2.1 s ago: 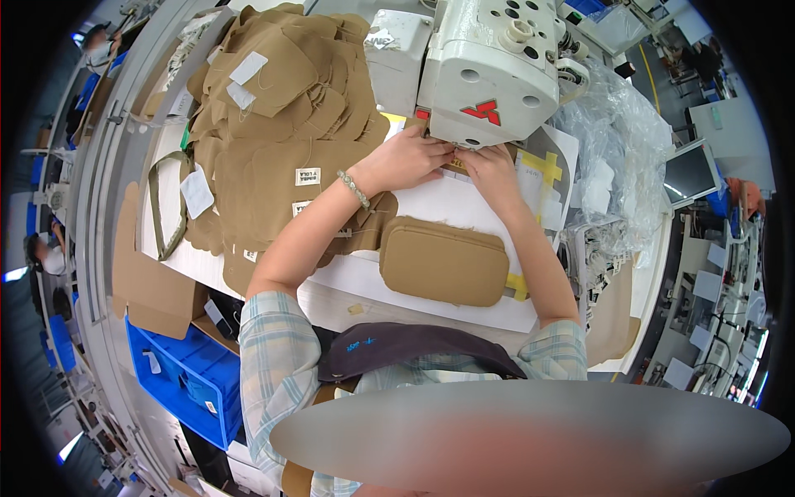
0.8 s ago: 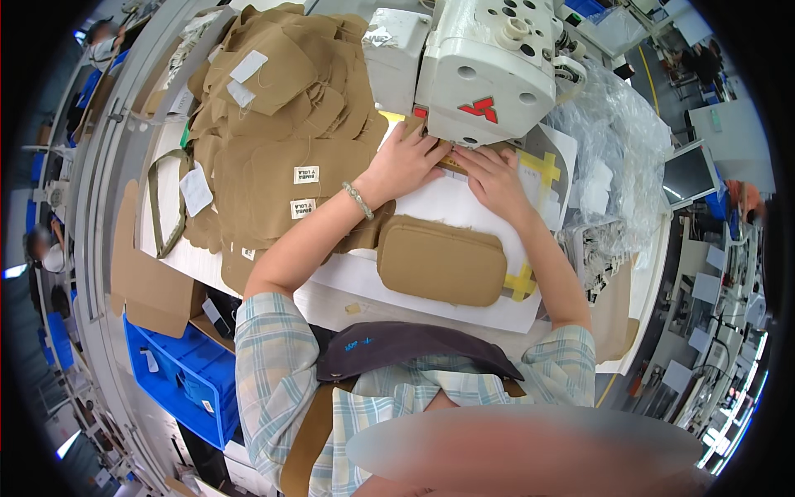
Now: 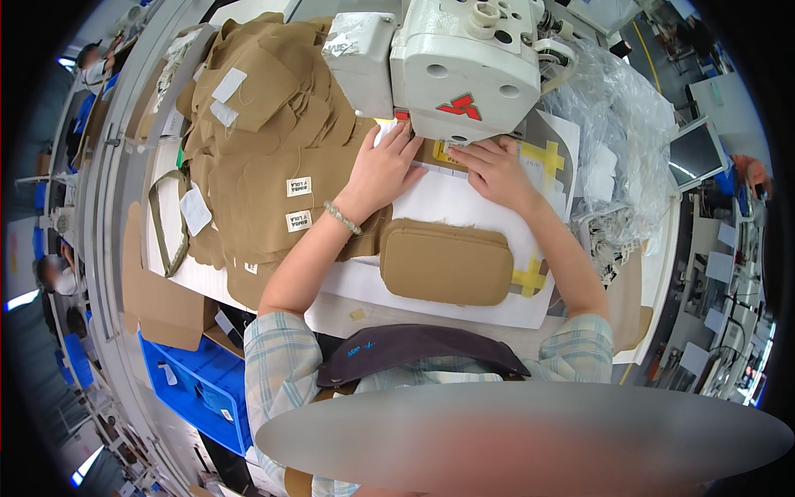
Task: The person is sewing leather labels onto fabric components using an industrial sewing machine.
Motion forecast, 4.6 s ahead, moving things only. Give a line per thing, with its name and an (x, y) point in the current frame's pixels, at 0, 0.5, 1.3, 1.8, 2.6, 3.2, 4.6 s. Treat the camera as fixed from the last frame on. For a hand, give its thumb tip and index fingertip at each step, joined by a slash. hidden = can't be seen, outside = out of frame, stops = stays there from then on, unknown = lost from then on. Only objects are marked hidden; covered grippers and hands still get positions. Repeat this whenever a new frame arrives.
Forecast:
left hand: (421, 170)/(417, 135) (422, 171)/(419, 139) (415, 159)/(410, 131) (421, 176)/(428, 144) (427, 177)/(435, 148) (422, 177)/(433, 151) (401, 171)/(408, 142)
right hand: (473, 167)/(451, 152) (473, 169)/(453, 155) (468, 162)/(451, 143) (475, 173)/(457, 160) (463, 180)/(452, 166) (462, 181)/(450, 168) (489, 173)/(483, 165)

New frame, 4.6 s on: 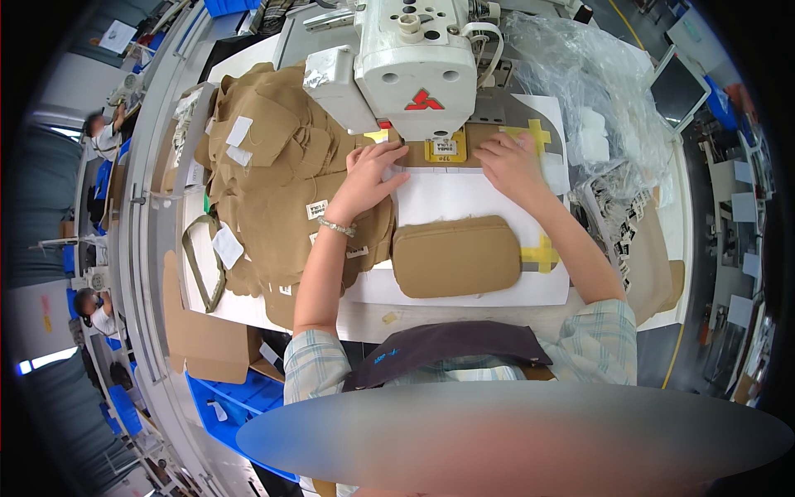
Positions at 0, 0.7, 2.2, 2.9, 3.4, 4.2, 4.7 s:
tan fabric panel with white label: (443, 147) (441, 145) (363, 197) (343, 211) (342, 213) (321, 218) (322, 215)
green and black thread snips: hidden hidden (583, 238) (507, 230) (437, 192) (498, 177) (575, 236)
left hand: (406, 180)/(406, 153) (410, 152)/(400, 149) (334, 234)/(336, 219) (323, 247)/(320, 229) (325, 249)/(320, 229) (288, 246)/(276, 229) (324, 213)/(314, 191)
right hand: (486, 164)/(479, 158) (483, 153)/(482, 151) (585, 255)/(594, 252) (528, 231)/(507, 225) (442, 205)/(431, 181) (498, 179)/(496, 156) (572, 236)/(580, 221)

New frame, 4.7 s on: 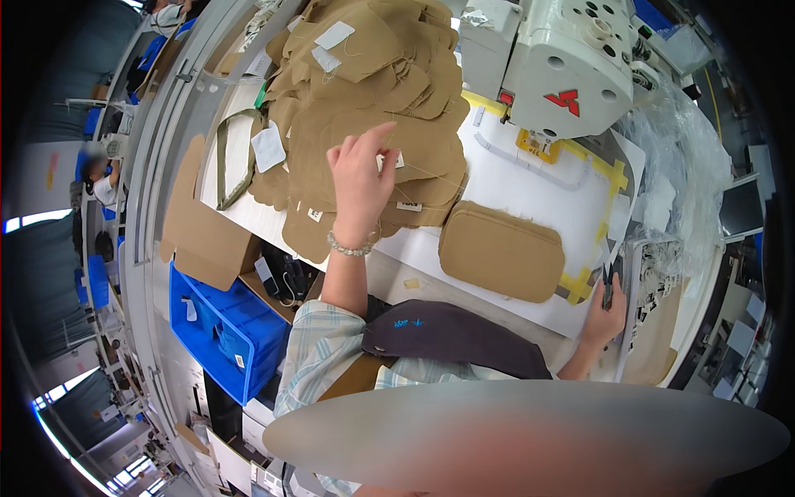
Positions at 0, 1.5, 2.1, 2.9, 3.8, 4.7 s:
left hand: (393, 153)/(394, 127) (506, 221)/(525, 202) (540, 230)/(560, 228) (511, 190)/(528, 179) (506, 201)/(529, 170) (513, 198)/(528, 159)
right hand: (603, 282)/(617, 272) (587, 257)/(595, 253) (557, 217)/(562, 217) (537, 186)/(536, 177) (530, 198)/(536, 170) (529, 195)/(542, 165)

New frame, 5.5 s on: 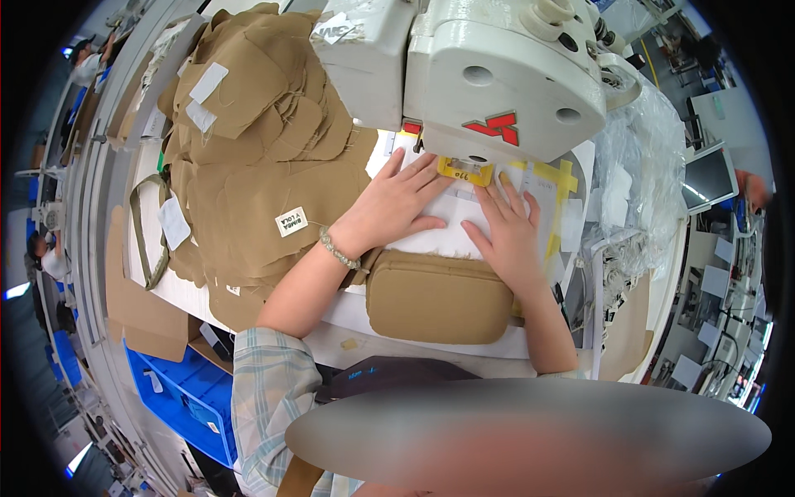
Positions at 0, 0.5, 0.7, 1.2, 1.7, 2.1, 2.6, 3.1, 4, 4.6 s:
left hand: (442, 222)/(453, 173) (439, 218)/(450, 171) (438, 217)/(449, 171) (439, 217)/(450, 171) (440, 217)/(450, 173) (443, 217)/(450, 174) (450, 220)/(446, 169) (451, 211)/(439, 161) (432, 285)/(437, 269) (438, 300)/(443, 293)
right hand: (469, 222)/(481, 184) (491, 207)/(492, 182) stops

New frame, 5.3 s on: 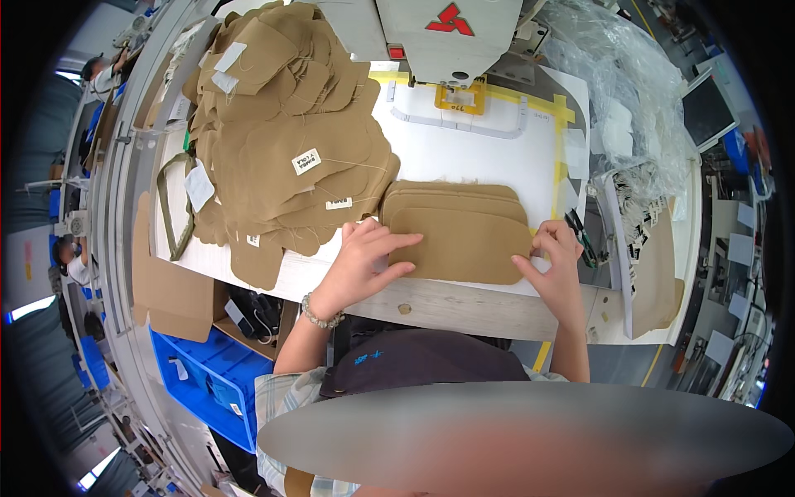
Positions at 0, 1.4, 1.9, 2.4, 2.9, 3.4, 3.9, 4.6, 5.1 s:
tan fabric panel: (457, 245) (456, 109) (456, 110) (456, 109) (458, 112) stops
left hand: (406, 266)/(416, 236) (399, 94)/(398, 90) (397, 99)/(399, 93) (395, 104)/(389, 89) (406, 143)/(399, 106) (408, 145)/(402, 107) (411, 147)/(408, 110) stops
right hand: (515, 263)/(532, 254) (513, 109)/(505, 93) (513, 107)/(508, 98) (515, 113)/(512, 101) (504, 158)/(514, 127) (501, 161)/(513, 135) (499, 164)/(510, 133) stops

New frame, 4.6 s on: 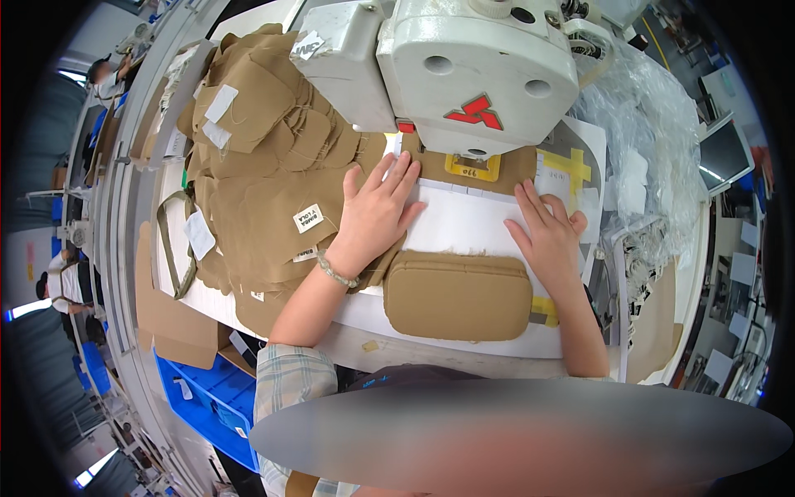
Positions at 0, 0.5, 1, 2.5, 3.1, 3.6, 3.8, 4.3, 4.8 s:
left hand: (417, 203)/(415, 164) (418, 204)/(415, 165) (420, 203)/(414, 161) (416, 204)/(412, 164) (411, 200)/(408, 171) (407, 193)/(405, 167) (406, 192)/(404, 166) stops
right hand: (510, 223)/(523, 189) (511, 224)/(523, 190) (511, 224)/(524, 190) (511, 222)/(524, 191) (611, 229)/(613, 221) (656, 289)/(662, 279) (640, 308)/(651, 294) (643, 265)/(658, 249) (652, 275)/(656, 273)

